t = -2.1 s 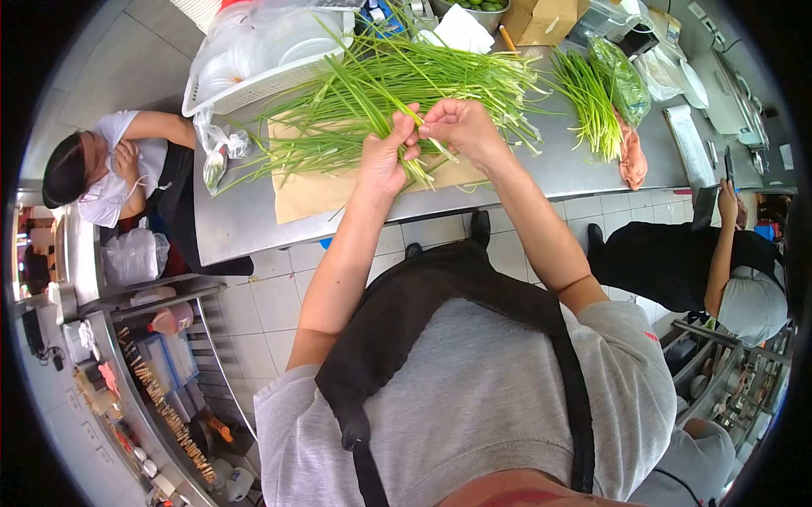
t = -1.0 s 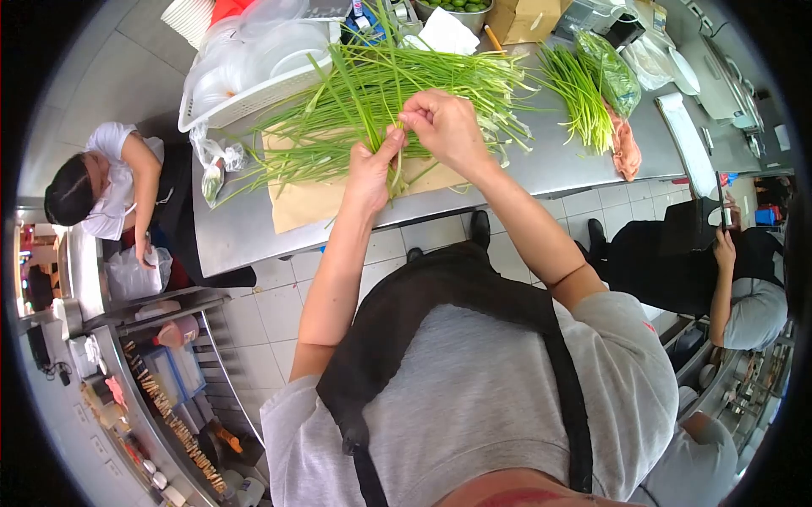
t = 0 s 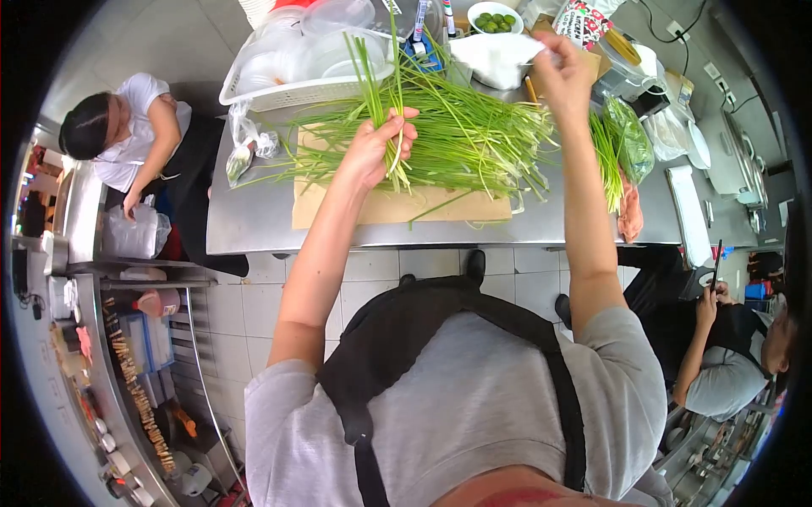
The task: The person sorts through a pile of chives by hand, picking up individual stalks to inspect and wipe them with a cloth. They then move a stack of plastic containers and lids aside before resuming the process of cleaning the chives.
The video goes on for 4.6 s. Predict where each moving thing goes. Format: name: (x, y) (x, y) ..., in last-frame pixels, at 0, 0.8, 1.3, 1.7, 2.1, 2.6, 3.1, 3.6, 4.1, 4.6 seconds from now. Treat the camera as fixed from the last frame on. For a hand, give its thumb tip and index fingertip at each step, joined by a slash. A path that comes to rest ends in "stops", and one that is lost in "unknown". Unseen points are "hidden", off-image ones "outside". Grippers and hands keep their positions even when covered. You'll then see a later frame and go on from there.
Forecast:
handful of green chives: (382, 120) (389, 121) (375, 161) (369, 158) (374, 154) (379, 146) (345, 146) (354, 121) (356, 150) (355, 147)
white wiping cloth: (496, 57) (433, 115) (526, 65) (478, 85) (478, 85) (478, 85) (486, 74) (481, 62) (558, 50) (496, 108)
left hand: (402, 112)/(414, 111) (408, 123)/(415, 135) (393, 167)/(391, 187) (386, 166)/(388, 182) (390, 164)/(390, 179) (395, 151)/(394, 170) (366, 147)/(373, 162) (381, 121)/(394, 127) (379, 156)/(382, 172) (373, 150)/(377, 165)
right hand: (524, 53)/(526, 45) (439, 128)/(428, 128) (518, 61)/(536, 59) (426, 103)/(421, 96) (395, 128)/(388, 120) (388, 116)/(389, 115) (488, 94)/(497, 88) (478, 69)/(486, 60) (562, 48)/(572, 38) (435, 106)/(433, 101)

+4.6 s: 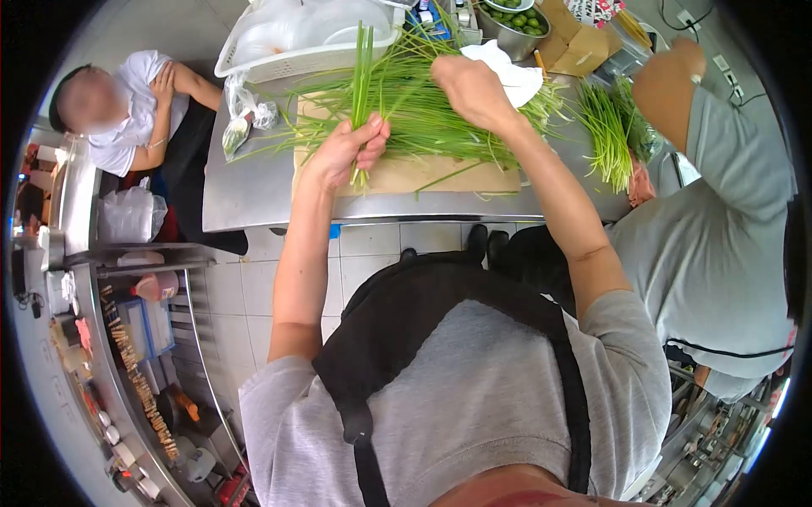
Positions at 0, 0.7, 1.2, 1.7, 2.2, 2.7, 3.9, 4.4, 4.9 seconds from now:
handful of green chives: (360, 112) (350, 94) (374, 59) (364, 59) (368, 69) (365, 68) (381, 76) (410, 68) (461, 90)
white wiping cloth: (510, 76) (486, 67) (435, 70) (494, 80) (494, 80) (460, 93) (485, 84) stops
left hand: (380, 115)/(384, 131) (359, 69)/(373, 60) (373, 33)/(383, 28) (369, 35)/(379, 29) (372, 48)/(382, 49) (361, 47)/(370, 45) (374, 57)/(385, 54) (429, 82)/(442, 85) (377, 65)/(376, 57)
right hand: (445, 71)/(443, 66) (499, 65)/(507, 61) (447, 86)/(438, 73) (413, 80)/(415, 73) (449, 98)/(447, 94) (464, 51)/(461, 47) (456, 59)/(435, 60) (405, 86)/(412, 83) (464, 87)/(460, 102)

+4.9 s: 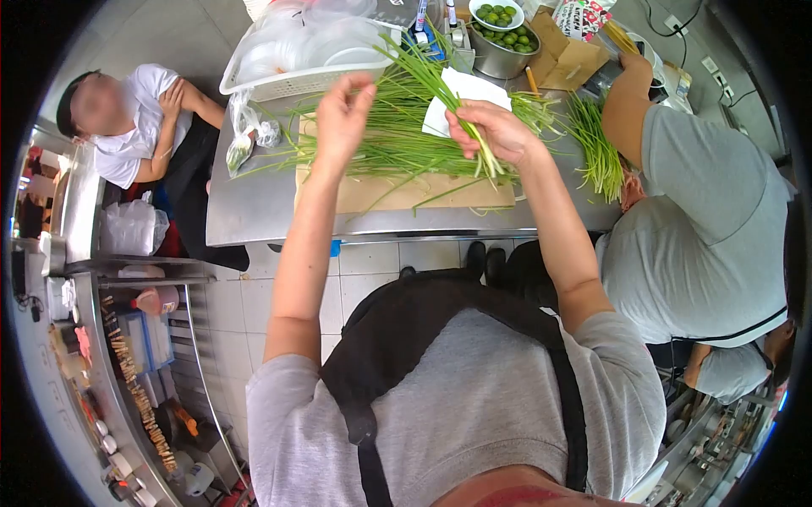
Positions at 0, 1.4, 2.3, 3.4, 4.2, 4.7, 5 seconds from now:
handful of green chives: (454, 109) (592, 135) hidden hidden hidden hidden hidden
white wiping cloth: (468, 96) (468, 96) (472, 99) (467, 137) (497, 96) (477, 74) (483, 77)
large pile of chives: (412, 129) (412, 129) (412, 129) (412, 129) (420, 136) (430, 127) (435, 123)
left hand: (376, 86)/(375, 78) (369, 144)/(364, 134) (395, 191)/(394, 179) (431, 189)/(424, 140) (426, 190)/(425, 152) (424, 190)/(423, 147) (414, 172)/(417, 137)
right hand: (458, 105)/(454, 120) (592, 143)/(614, 137) (474, 129)/(470, 119) (449, 154)/(457, 108) (460, 131)/(444, 96) (478, 86)/(474, 68) (489, 100)/(484, 91)

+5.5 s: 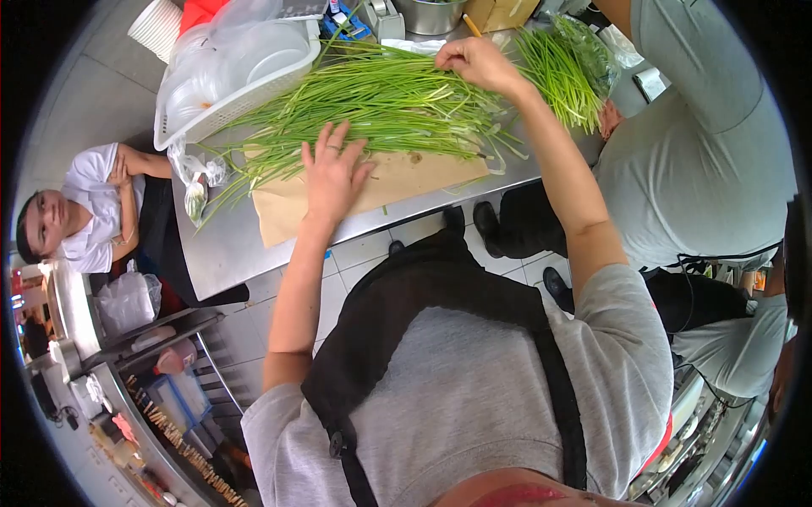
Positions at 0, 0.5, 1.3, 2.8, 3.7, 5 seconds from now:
small bunch of chive stalks: hidden (417, 78) (368, 107) (365, 107) (359, 102) (358, 99)
left hand: (367, 162)/(363, 139) (392, 112)/(393, 100) (372, 114)/(379, 98) (366, 96)/(371, 92) (371, 88)/(365, 83) (382, 79)/(394, 71)
right hand: (454, 61)/(442, 58) (426, 84)/(430, 84) (387, 73)/(386, 76) (475, 43)/(467, 34) (427, 78)/(428, 80) (429, 94)/(428, 92)

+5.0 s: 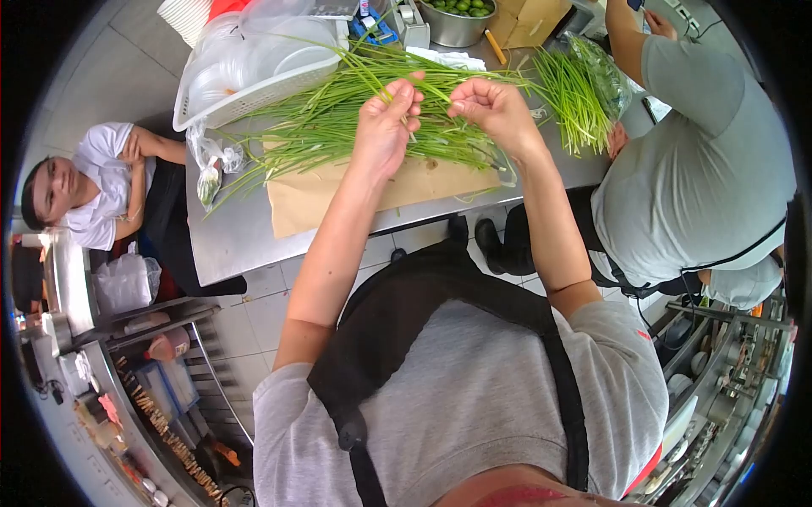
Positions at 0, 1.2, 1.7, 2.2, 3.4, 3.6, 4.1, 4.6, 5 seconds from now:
small bunch of chive stalks: (386, 99) (352, 115) (348, 123) (369, 112) (370, 112) (369, 112) (338, 128) (325, 147) (332, 145)
left hand: (412, 82)/(422, 76) (350, 98)/(358, 95) (356, 103)/(365, 105) (388, 91)/(396, 89) (400, 97)/(404, 92) (396, 96)/(402, 91) (356, 109)/(368, 107) (335, 128)/(350, 127) (344, 131)/(359, 129)
right hand: (453, 101)/(452, 99) (465, 67)/(456, 63) (457, 59)/(450, 56) (446, 106)/(440, 98) (434, 95)/(436, 99) (435, 96)/(437, 99) (483, 60)/(481, 58) (440, 128)/(431, 121) (447, 118)/(437, 111)

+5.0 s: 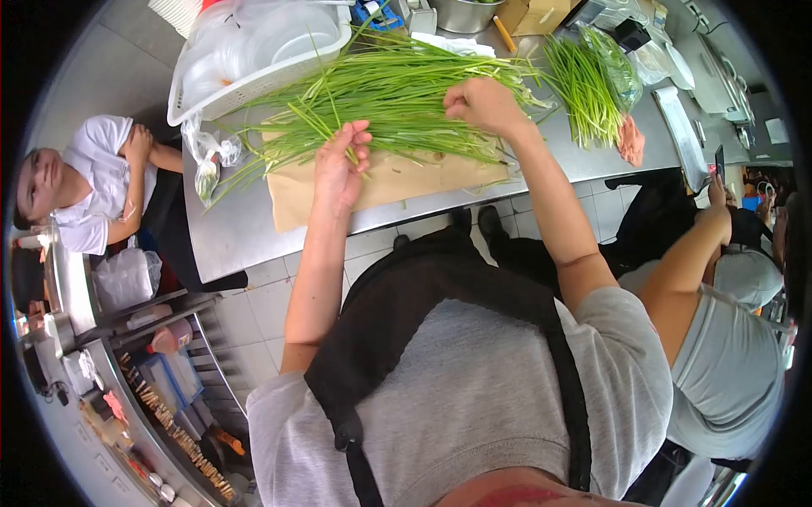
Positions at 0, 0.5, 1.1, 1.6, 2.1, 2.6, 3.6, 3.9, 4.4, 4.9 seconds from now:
small bunch of chive stalks: (335, 137) (335, 145) (346, 140) (348, 137) (354, 125) (350, 127) (383, 117) (386, 121) (370, 90) (374, 75)
single chive stalk: hidden hidden hidden hidden hidden hidden hidden (459, 71) (449, 11) (410, 50)
left hand: (348, 122)/(363, 120) (345, 127)/(360, 126) (359, 123)/(375, 122) (361, 125)/(377, 123) (363, 104)/(378, 101) (365, 104)/(380, 103) (402, 104)/(415, 105) (403, 101)/(415, 99) (380, 59)/(395, 53) (402, 55)/(406, 56)
right hand: (456, 109)/(445, 101) (473, 75)/(458, 68) (446, 96)/(437, 53) (453, 51)/(453, 29) (486, 70)/(464, 59) (478, 106)/(471, 107) (480, 80)/(476, 79) (470, 78)/(466, 77) (450, 16)/(454, 16) (413, 71)/(418, 75)

